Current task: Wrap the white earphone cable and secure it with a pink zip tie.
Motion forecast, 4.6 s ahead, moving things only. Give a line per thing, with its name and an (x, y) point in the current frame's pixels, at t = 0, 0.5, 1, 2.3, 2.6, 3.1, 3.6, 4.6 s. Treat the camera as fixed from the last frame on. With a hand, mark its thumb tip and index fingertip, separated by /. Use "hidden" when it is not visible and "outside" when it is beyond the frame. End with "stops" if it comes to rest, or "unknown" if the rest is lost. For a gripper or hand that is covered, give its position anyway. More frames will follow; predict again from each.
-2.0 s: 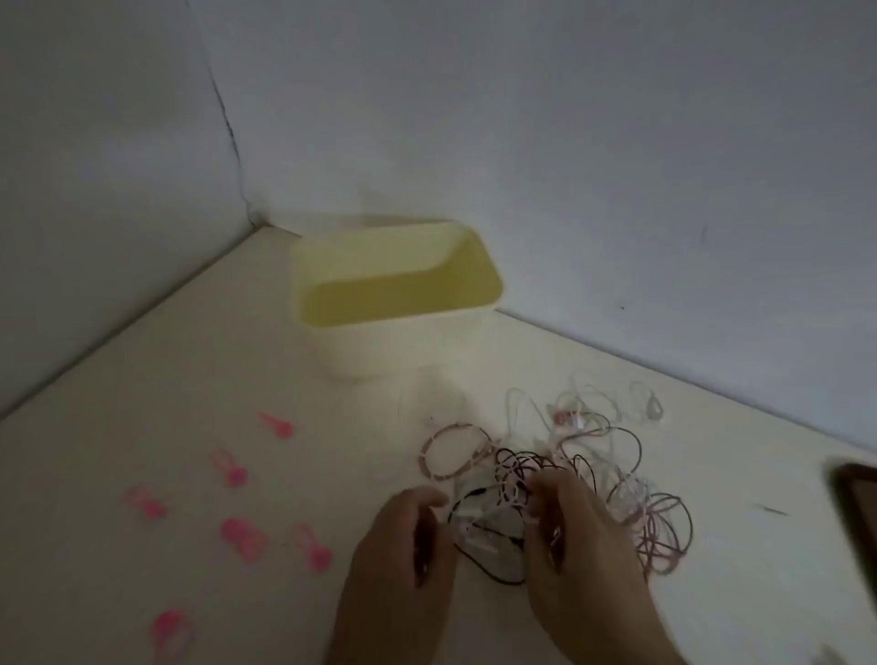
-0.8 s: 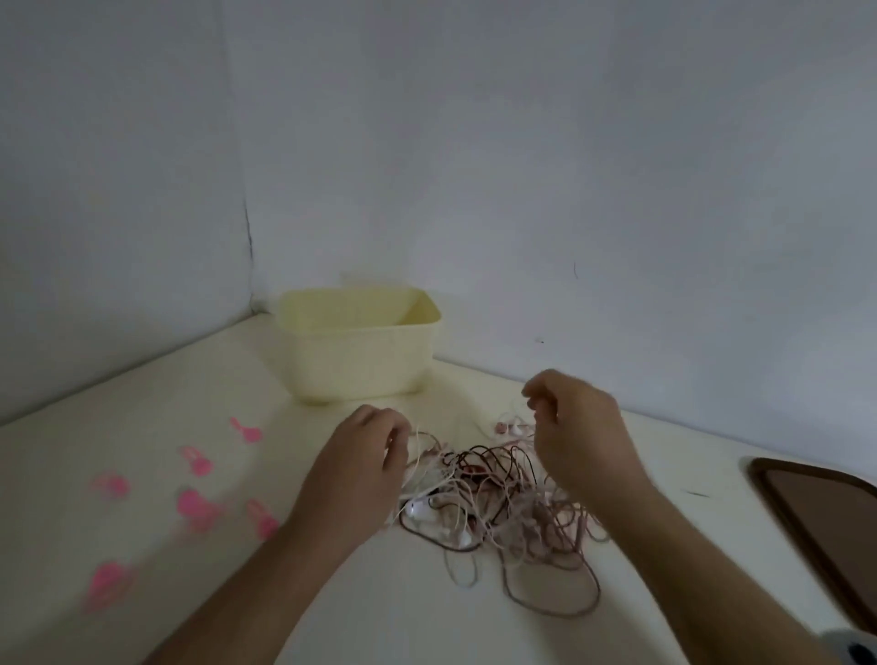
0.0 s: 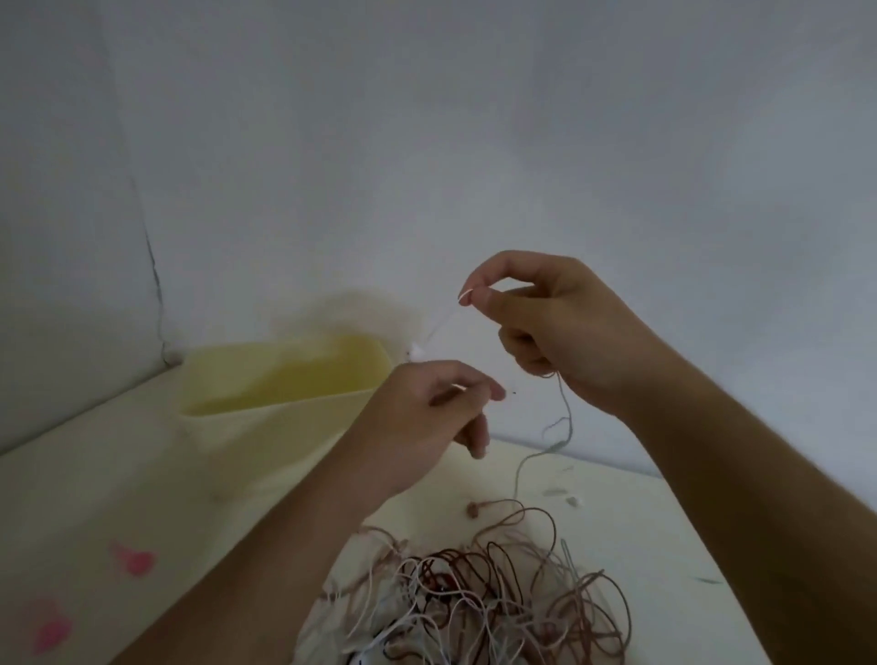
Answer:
white earphone cable: (559, 391) (539, 363) (431, 463) (467, 311) (401, 336) (396, 431) (346, 421) (382, 372)
left hand: (476, 388)/(496, 388) (506, 461)/(510, 447) (450, 369)/(457, 399) (449, 277)/(445, 331) (378, 343)/(343, 406) (376, 394)/(395, 437) (327, 435)/(358, 423) (357, 390)/(385, 414)
right hand: (483, 299)/(474, 310) (497, 209)/(485, 212) (549, 323)/(543, 304) (461, 366)/(418, 344) (550, 271)/(538, 320) (459, 419)/(404, 332) (436, 385)/(422, 418) (452, 360)/(432, 382)

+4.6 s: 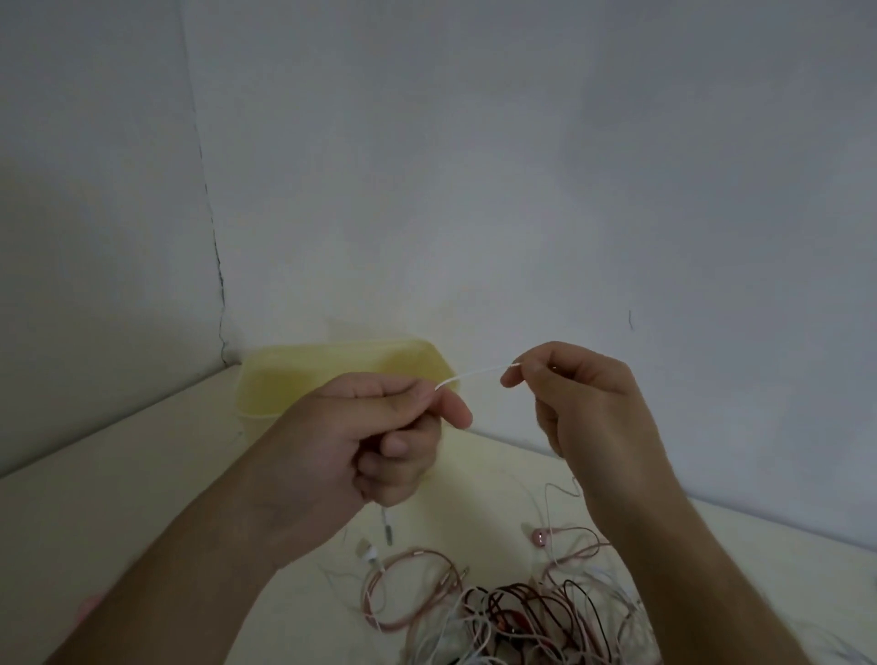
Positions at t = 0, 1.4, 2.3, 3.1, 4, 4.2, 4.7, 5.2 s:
white earphone cable: (459, 377) (466, 433) (448, 432) (415, 360) (416, 367) (454, 414) (433, 367) (444, 444)
left hand: (436, 396)/(467, 424) (471, 412)/(507, 450) (449, 412)/(481, 452) (418, 384)/(438, 335) (420, 391)/(448, 360) (449, 417)/(479, 434) (429, 387)/(460, 351) (445, 387)/(470, 453)
right hand: (533, 368)/(511, 391) (493, 379)/(496, 409) (467, 395)/(472, 430) (432, 432)/(444, 477) (445, 432)/(448, 471) (475, 400)/(488, 441) (456, 428)/(460, 469) (475, 399)/(492, 439)

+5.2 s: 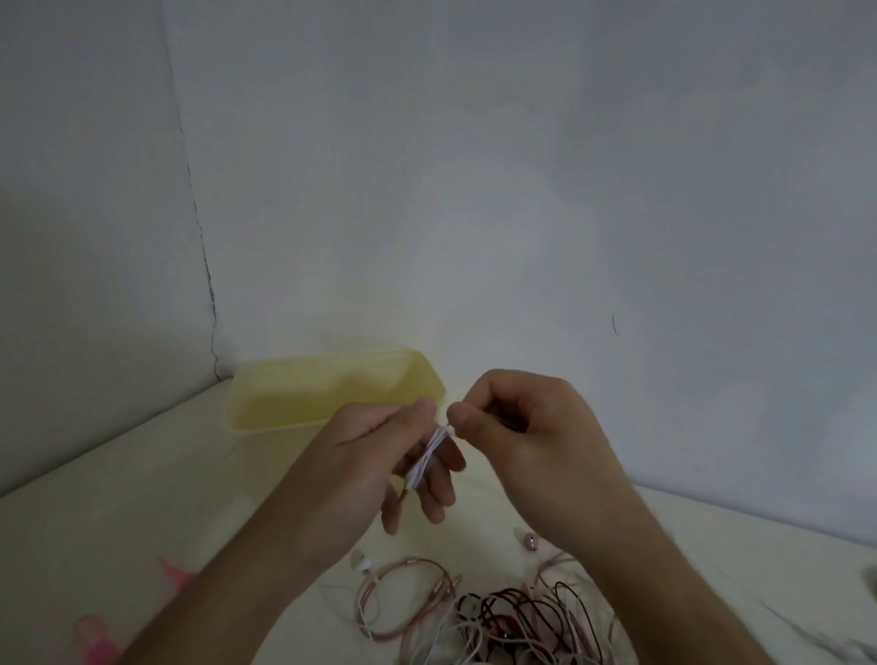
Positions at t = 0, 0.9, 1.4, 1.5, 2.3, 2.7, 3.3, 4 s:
white earphone cable: (429, 454) (418, 425) (422, 439) (421, 461) (417, 454) (438, 421) (361, 394) (391, 437)
pink earphone cable: (551, 562) (551, 562) (551, 562) (551, 562) (518, 570) (502, 550) (523, 536) (434, 559)
left hand: (429, 398)/(454, 462) (410, 396)/(462, 429) (416, 399)/(445, 446) (425, 404)/(452, 461) (418, 398)/(444, 462) (416, 396)/(477, 412) (349, 336)/(338, 384) (396, 378)/(395, 422)
right hand: (458, 408)/(475, 447) (466, 401)/(469, 447) (438, 433)/(444, 475) (446, 426)/(457, 467) (435, 434)/(447, 475) (461, 412)/(460, 446) (449, 485)/(446, 459) (410, 461)/(434, 483)

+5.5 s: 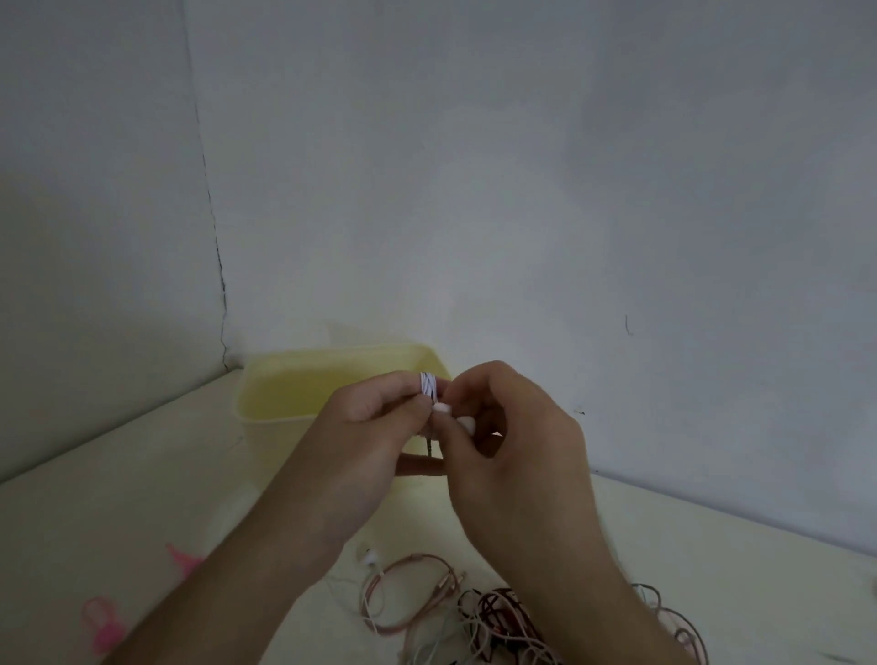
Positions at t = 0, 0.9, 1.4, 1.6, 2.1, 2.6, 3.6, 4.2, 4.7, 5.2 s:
white earphone cable: (432, 398) (438, 412) (439, 435) (440, 437) (445, 425) (452, 434) (467, 425) (475, 459) (425, 439) (282, 475)
left hand: (427, 400)/(469, 403) (454, 444)/(474, 437) (443, 472)/(472, 457) (442, 464)/(468, 458) (445, 428)/(468, 422) (446, 437)/(464, 436) (457, 429)/(451, 407) (491, 458)/(476, 485) (428, 419)/(431, 440) (267, 446)/(289, 458)
right hand: (438, 415)/(447, 414) (471, 407)/(452, 415) (451, 439)/(453, 452) (452, 431)/(461, 455) (459, 403)/(480, 421) (461, 414)/(474, 415) (479, 422)/(484, 411) (482, 418)/(491, 405) (444, 429)/(444, 439) (293, 497)/(308, 502)

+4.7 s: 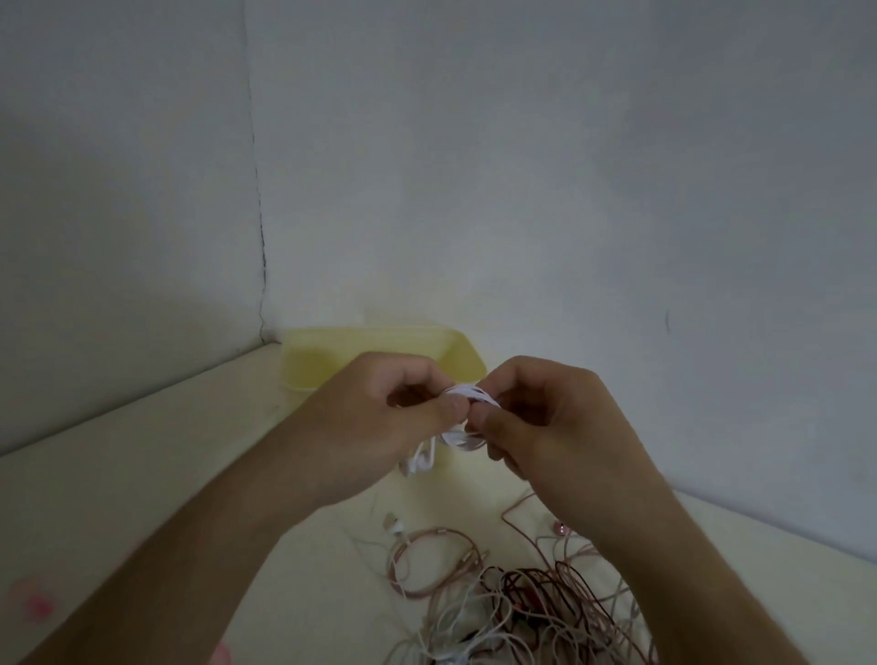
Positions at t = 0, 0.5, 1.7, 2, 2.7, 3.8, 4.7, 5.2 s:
white earphone cable: (460, 415) (324, 438) (360, 525) (362, 534) (362, 535) (357, 544) (373, 538) (365, 570)
pink zip tie: (222, 655) (222, 655) (395, 454) (406, 459) (402, 475) (386, 491) (406, 501) (407, 508)
left hand: (465, 396)/(466, 417) (312, 410)/(331, 423) (361, 491)/(384, 486) (368, 499)/(390, 498) (376, 497)/(394, 501) (367, 488)/(385, 493) (377, 488)/(384, 504) (400, 511)/(384, 521)
right hand: (479, 408)/(479, 417) (334, 460)/(346, 466) (386, 491)/(399, 498) (392, 488)/(403, 500) (387, 483)/(402, 500) (370, 509)/(394, 499) (389, 499)/(407, 507) (391, 528)/(397, 513)

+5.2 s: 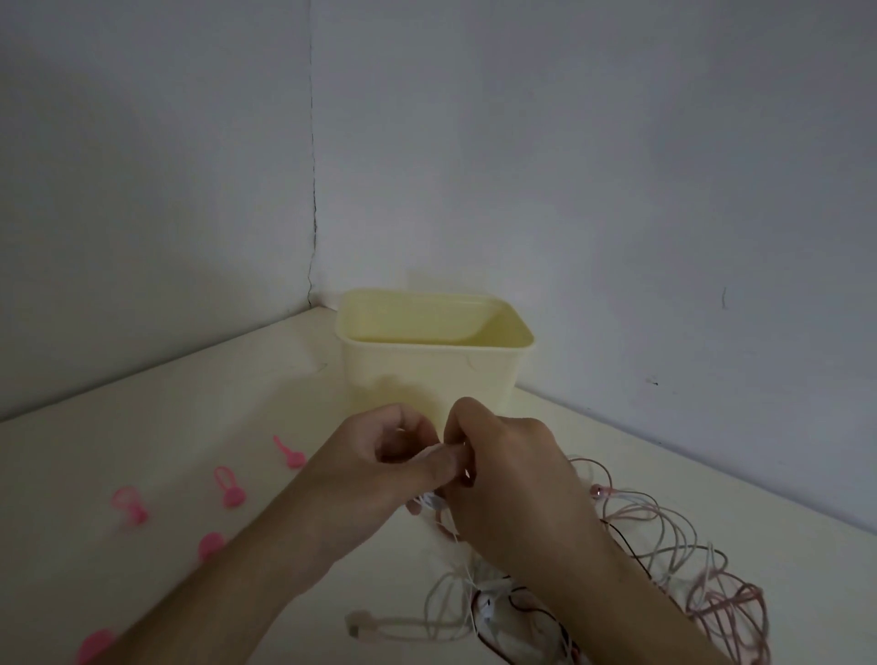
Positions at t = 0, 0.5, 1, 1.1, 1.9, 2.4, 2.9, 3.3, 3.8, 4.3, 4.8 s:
white earphone cable: (429, 500) (431, 492) (440, 472) (442, 473) (434, 459) (431, 458) (421, 454) (420, 462) (432, 469) (437, 471) (445, 469)
pink zip tie: (463, 453) (465, 460) (455, 432) (456, 430) (439, 422) (440, 424) (429, 422) (423, 417) (440, 429) (450, 428) (451, 429)
left hand: (463, 451)/(444, 461) (450, 457)/(449, 457) (445, 449)/(438, 444) (449, 450)/(443, 437) (439, 432)/(441, 417) (440, 432)/(439, 420) (424, 426)/(424, 416) (425, 430)/(426, 413) (433, 434)/(436, 423) (436, 434)/(443, 417) (443, 439)/(444, 415)
right hand: (449, 469)/(456, 455) (443, 468)/(464, 462) (477, 423)/(478, 434) (478, 421)/(473, 432) (447, 454)/(444, 439) (451, 446)/(441, 441) (422, 440)/(451, 426) (426, 433)/(435, 432) (463, 415)/(468, 428) (456, 426)/(447, 423) (462, 419)/(459, 425)

